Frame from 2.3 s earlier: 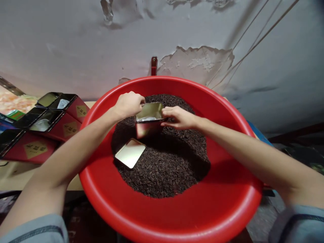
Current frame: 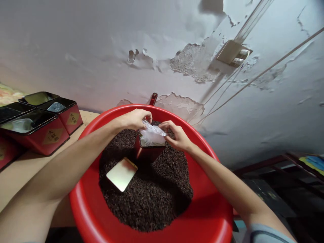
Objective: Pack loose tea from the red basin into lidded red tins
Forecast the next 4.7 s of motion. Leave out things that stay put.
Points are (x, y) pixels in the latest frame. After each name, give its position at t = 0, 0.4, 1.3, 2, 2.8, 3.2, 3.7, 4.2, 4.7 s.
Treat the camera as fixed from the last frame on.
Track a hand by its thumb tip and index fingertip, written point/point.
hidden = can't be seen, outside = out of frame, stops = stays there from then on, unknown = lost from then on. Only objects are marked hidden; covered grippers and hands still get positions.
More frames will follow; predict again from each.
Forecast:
clear plastic liner bag: (153, 134) (155, 133) (160, 132) (151, 138) stops
left hand: (145, 127)/(151, 123) (147, 127)/(146, 129) (143, 125)/(153, 119) (139, 146)/(144, 131) unknown
right hand: (164, 135)/(164, 132) (164, 132)/(167, 135) (173, 140)/(161, 127) (165, 147)/(156, 132) (175, 134)/(175, 133) (166, 144)/(172, 131) (163, 146)/(166, 136) (163, 146)/(165, 138) (165, 144)/(167, 137)

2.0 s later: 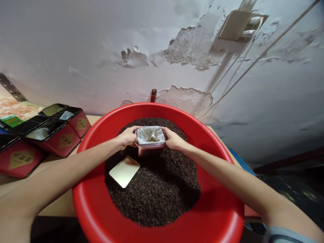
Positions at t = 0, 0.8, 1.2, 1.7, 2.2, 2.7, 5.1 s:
right hand: (165, 144)/(156, 130) (177, 130)/(178, 129) (168, 141)/(175, 126) (166, 143)/(169, 132) (167, 143)/(168, 134) (168, 141)/(170, 134) (170, 136)/(171, 128)

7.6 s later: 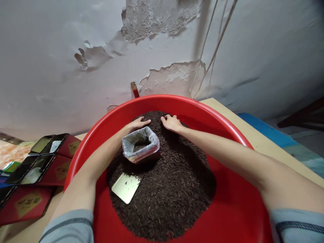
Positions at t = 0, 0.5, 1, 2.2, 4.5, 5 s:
left hand: (152, 121)/(145, 117) (154, 130)/(154, 117) (148, 122)/(151, 108) (145, 166)/(140, 154) (127, 151)/(131, 143) (131, 143)/(133, 127)
right hand: (161, 117)/(165, 118) (158, 119)/(162, 119) (152, 106)/(150, 109) (148, 161)/(153, 151) (163, 138)/(157, 130) (134, 137)/(135, 121)

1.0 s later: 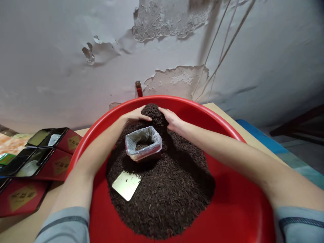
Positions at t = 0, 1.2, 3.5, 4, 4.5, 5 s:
left hand: (153, 121)/(155, 107) (147, 164)/(142, 152) (128, 149)/(132, 141) (135, 140)/(137, 125) (141, 148)/(143, 141) (143, 156)/(148, 145)
right hand: (157, 106)/(154, 109) (150, 159)/(155, 150) (164, 138)/(159, 129) (140, 134)/(141, 119) (147, 145)/(144, 140) (153, 147)/(148, 144)

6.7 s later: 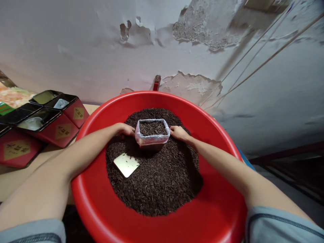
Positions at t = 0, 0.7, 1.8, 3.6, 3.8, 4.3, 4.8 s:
clear plastic liner bag: (152, 132) (152, 132) (152, 132) (158, 118) (157, 118) (157, 119) (156, 125)
right hand: (168, 129)/(170, 133) (166, 96)/(160, 105) (167, 120)/(163, 127) (165, 146)/(169, 139) (166, 143)/(169, 139) (187, 101)/(190, 100) (169, 115)/(165, 110)

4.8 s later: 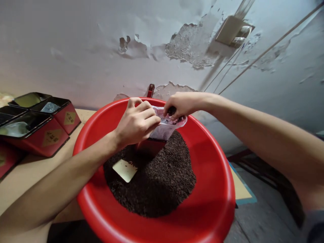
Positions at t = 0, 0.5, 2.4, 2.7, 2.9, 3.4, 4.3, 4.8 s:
red rectangular tea tin: (152, 144) (152, 144) (152, 140) (150, 142) (150, 141) (175, 154) stops
clear plastic liner bag: (166, 126) (166, 124) (153, 117) (147, 118) (157, 131) (174, 145) (175, 148) (174, 148)
left hand: (160, 123)/(159, 125) (160, 123)/(157, 124) (152, 126)/(152, 115) (161, 141)/(152, 115) (150, 143)/(162, 123) (161, 146)/(166, 141) (162, 158)/(167, 141) (117, 164)/(119, 164)
right hand: (168, 119)/(165, 115) (145, 109)/(145, 108) (154, 117)/(154, 118) (149, 119)/(149, 120) (155, 128)/(151, 124) (166, 144)/(170, 144) (192, 153)/(184, 157) (181, 152)/(174, 137)

